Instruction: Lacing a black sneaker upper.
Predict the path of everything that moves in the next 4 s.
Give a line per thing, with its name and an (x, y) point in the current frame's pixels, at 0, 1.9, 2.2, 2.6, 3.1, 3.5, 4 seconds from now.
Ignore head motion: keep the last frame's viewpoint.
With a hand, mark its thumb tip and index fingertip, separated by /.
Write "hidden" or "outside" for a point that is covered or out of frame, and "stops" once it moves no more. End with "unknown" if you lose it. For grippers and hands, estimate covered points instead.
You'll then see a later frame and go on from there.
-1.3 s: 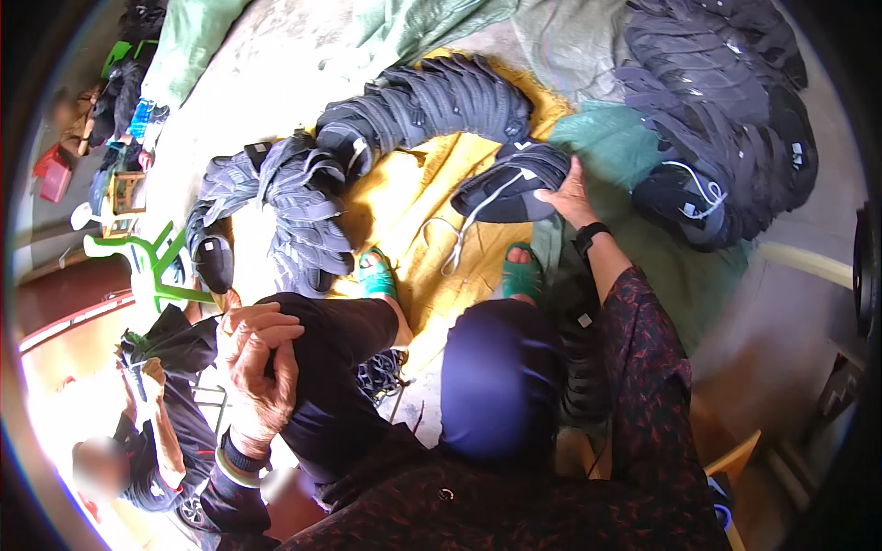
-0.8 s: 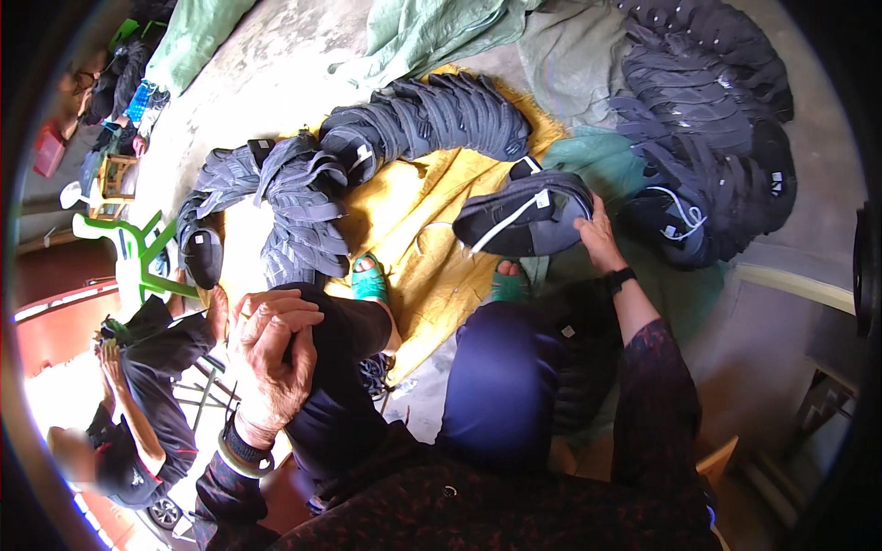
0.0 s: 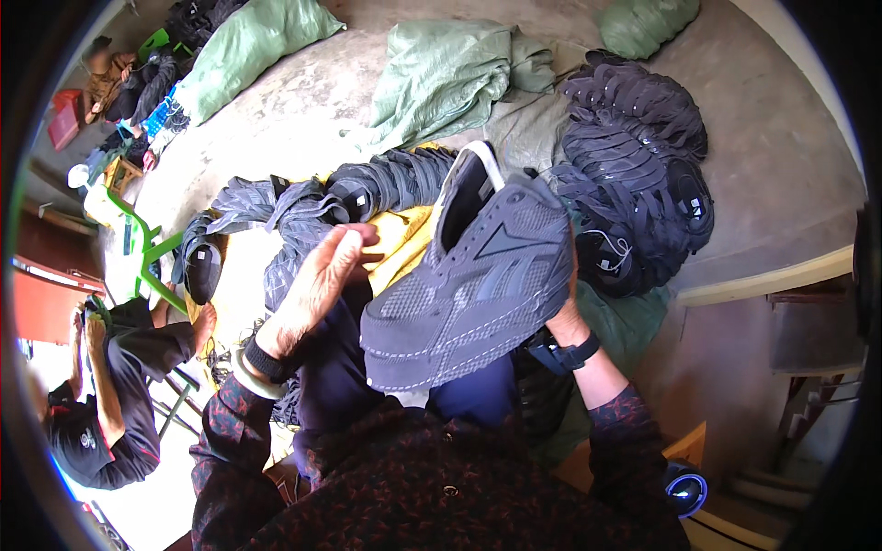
black sneaker upper: (475, 282) (482, 331) (467, 332) (458, 327) (470, 331) stops
white lace: (471, 149) (500, 299) (637, 207) (676, 274) (626, 288) (571, 300) (571, 300)
left hand: (354, 239)/(374, 233) (466, 342)/(474, 310) (447, 339)/(449, 305) (422, 333)/(436, 303) (434, 336)/(469, 315) (442, 337)/(478, 313) (452, 332)/(471, 307)
right hand: (519, 241)/(545, 190) (549, 277)/(547, 277) (747, 201)/(743, 199) (741, 292)/(739, 292) (642, 277)/(649, 265) (546, 299)/(541, 287) (494, 327)/(520, 275)

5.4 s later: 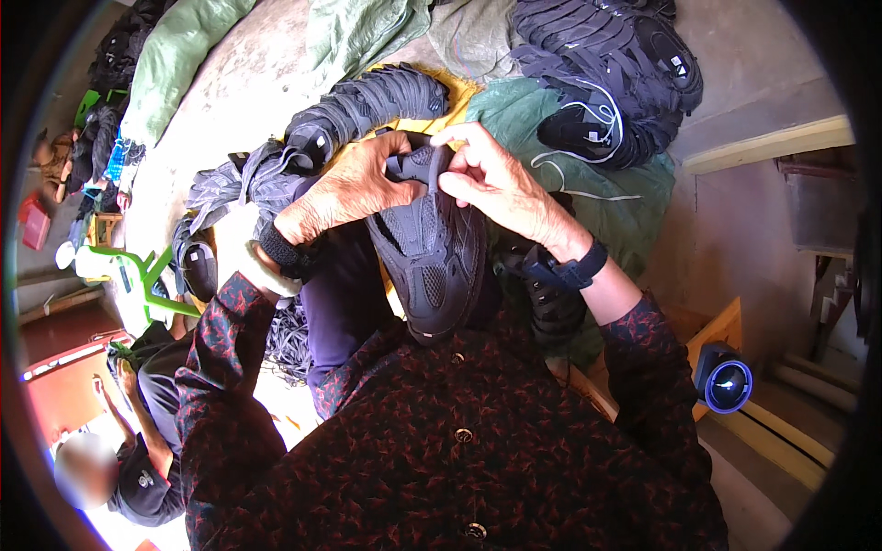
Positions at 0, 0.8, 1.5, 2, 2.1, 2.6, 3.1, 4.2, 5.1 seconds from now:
black sneaker upper: (430, 241) (432, 241) (456, 222) (460, 221) (460, 222) (469, 220) (470, 224) (418, 253) (429, 233)
black shoelace: hidden hidden hidden hidden hidden hidden hidden (340, 244) (472, 221)
left hand: (416, 194)/(409, 165) (411, 155)/(410, 144) (292, 268)/(295, 277) (338, 380)/(335, 386) (314, 340)/(314, 340) (318, 319)/(319, 314) (320, 329)/(320, 322) (331, 247)/(357, 254) (323, 280)/(333, 286)
right hand: (446, 182)/(438, 150) (416, 219)/(441, 158) (426, 233)/(459, 148) (432, 222)/(461, 146) (434, 223)/(461, 146) (440, 222)/(468, 148) (444, 224)/(471, 148) (361, 250)/(361, 196) (752, 178)/(740, 141)

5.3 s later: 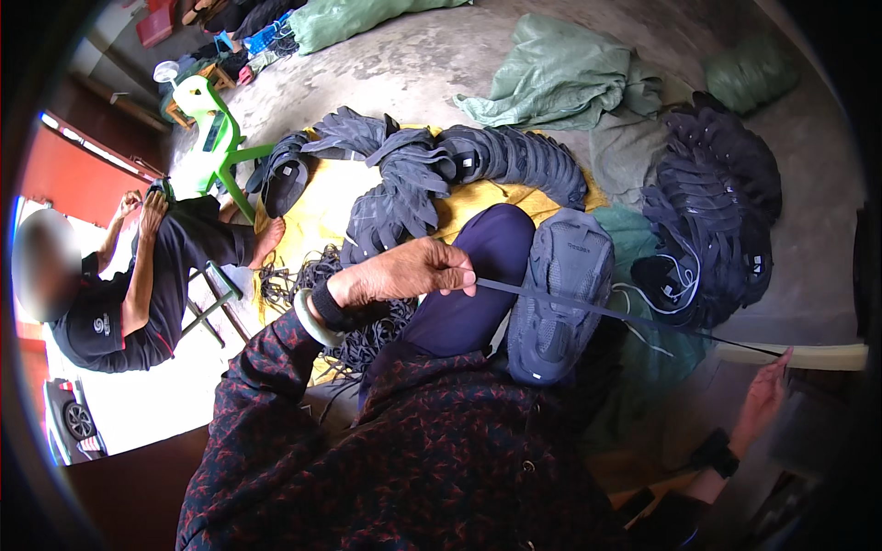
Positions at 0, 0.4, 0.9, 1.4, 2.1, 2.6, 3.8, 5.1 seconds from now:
black shoelace: (606, 313) (583, 326) (540, 344) (524, 346) stops
left hand: (473, 283)/(467, 294) (433, 253)/(420, 257) (310, 201)/(296, 210) (480, 284)/(482, 281) (541, 304)/(537, 296) (546, 309)/(541, 299) (551, 308)/(545, 300) (548, 312)/(549, 301)
right hand: (779, 379)/(786, 348) (778, 427)/(781, 417) (761, 440)/(762, 433) (672, 323)/(663, 316) (577, 317)/(582, 313) (574, 322)/(580, 315) (577, 308)/(579, 308) (572, 309)/(576, 302)

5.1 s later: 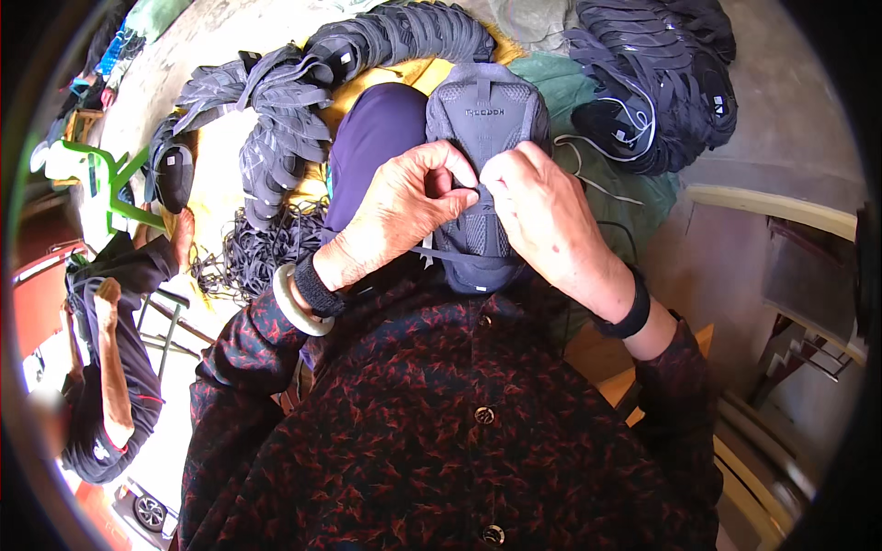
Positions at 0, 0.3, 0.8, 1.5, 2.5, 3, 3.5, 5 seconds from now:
black sneaker upper: (485, 172) (487, 175) (488, 175) (487, 174) (497, 191) stops
black shoelace: (459, 258) (460, 255) (462, 256) (461, 257) (465, 199) (674, 389) (510, 257) (657, 105)
left hand: (474, 203)/(471, 189) (475, 201)/(473, 189) (476, 201)/(474, 189) (474, 202)/(474, 187) (92, 241)/(91, 247) unknown
right hand: (504, 192)/(506, 182) (516, 200)/(516, 190) (512, 194)/(518, 194) (502, 191)/(514, 170) (782, 181)/(767, 160) unknown

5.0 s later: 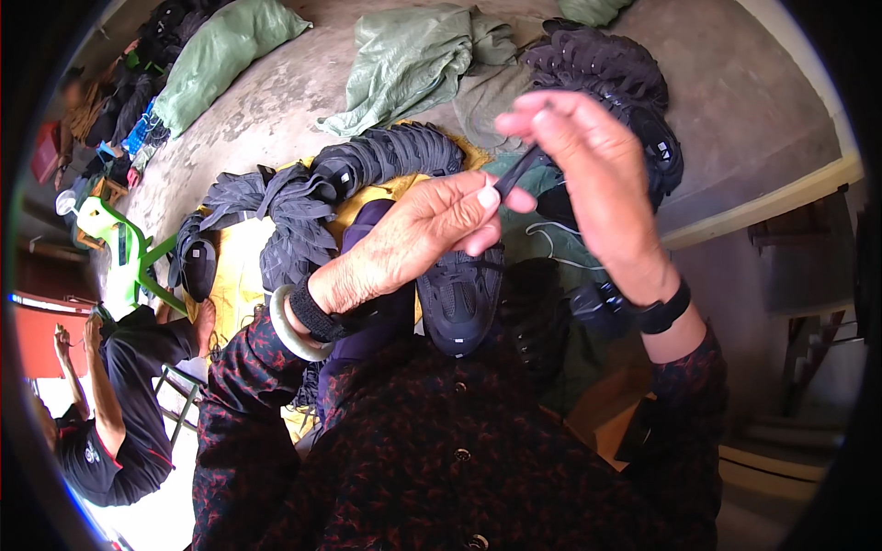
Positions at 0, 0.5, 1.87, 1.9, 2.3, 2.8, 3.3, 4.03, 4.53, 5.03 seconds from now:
black sneaker upper: (460, 275) (460, 275) (438, 260) (444, 260) (449, 260) (451, 260) (454, 261) (458, 261) (457, 263) (447, 262)
black shoelace: (513, 172) (502, 213) (438, 196) (442, 197) (401, 247) (413, 241) (445, 247) (522, 287) (541, 296) (529, 288)
left hand: (498, 194)/(521, 212) (352, 275)/(357, 299) (425, 76)/(460, 83) (403, 80)/(442, 82) (286, 271)/(284, 259) (427, 277)/(416, 276) (433, 284)/(422, 289) (436, 282)/(426, 285) (433, 284)/(420, 284) (423, 283)/(409, 280)
right hand: (543, 114)/(520, 103) (729, 118)/(722, 111) (455, 262)/(460, 258) (455, 261)/(460, 258) (455, 259)/(463, 257) (463, 259)/(466, 261) (514, 259)/(503, 261) (716, 301)/(715, 295) (760, 323)/(759, 312) (719, 261)/(716, 246)

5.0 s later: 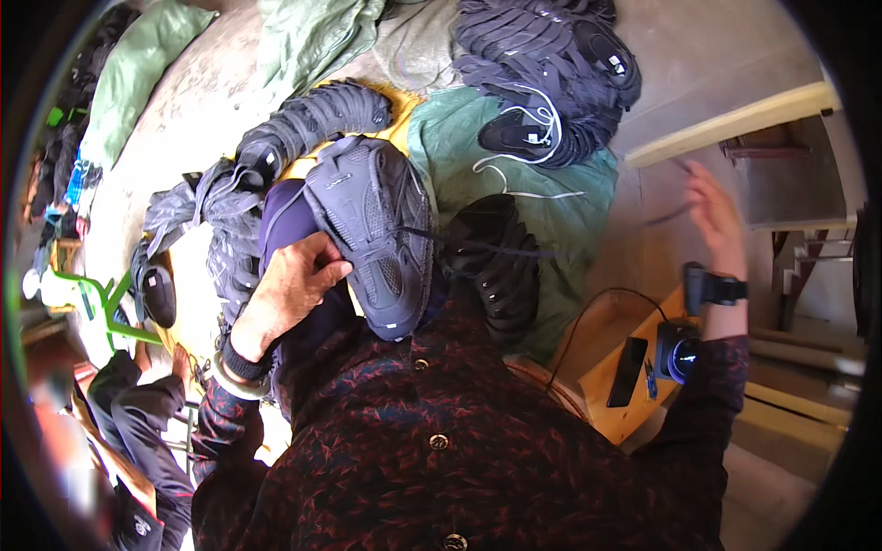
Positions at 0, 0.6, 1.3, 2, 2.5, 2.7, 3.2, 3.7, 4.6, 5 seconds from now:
black sneaker upper: (375, 234) (367, 209) (367, 209) (367, 209) (386, 235) (387, 234) (388, 234) (386, 233) (386, 234) (379, 229)
black shoelace: (475, 247) (465, 211) (442, 243) (396, 237) (394, 231) (394, 237) (395, 248) (390, 250) (391, 246) (362, 251)
left hand: (350, 266)/(336, 265) (460, 246)/(465, 200) (429, 255)/(442, 236) (357, 204)/(366, 217) (375, 223)/(379, 224) (378, 234)/(379, 232) (383, 244)/(380, 247) (388, 246)/(388, 249) (382, 242)/(384, 239) (308, 176)/(312, 165)
right hand: (702, 189)/(697, 172) (493, 190)/(480, 183) (459, 238)/(453, 235) (435, 249)/(433, 243) (417, 223)/(420, 225) (415, 232)/(418, 237) (412, 251)/(419, 250) (400, 248)/(405, 256) (400, 246)/(413, 249) (400, 247)/(414, 249)

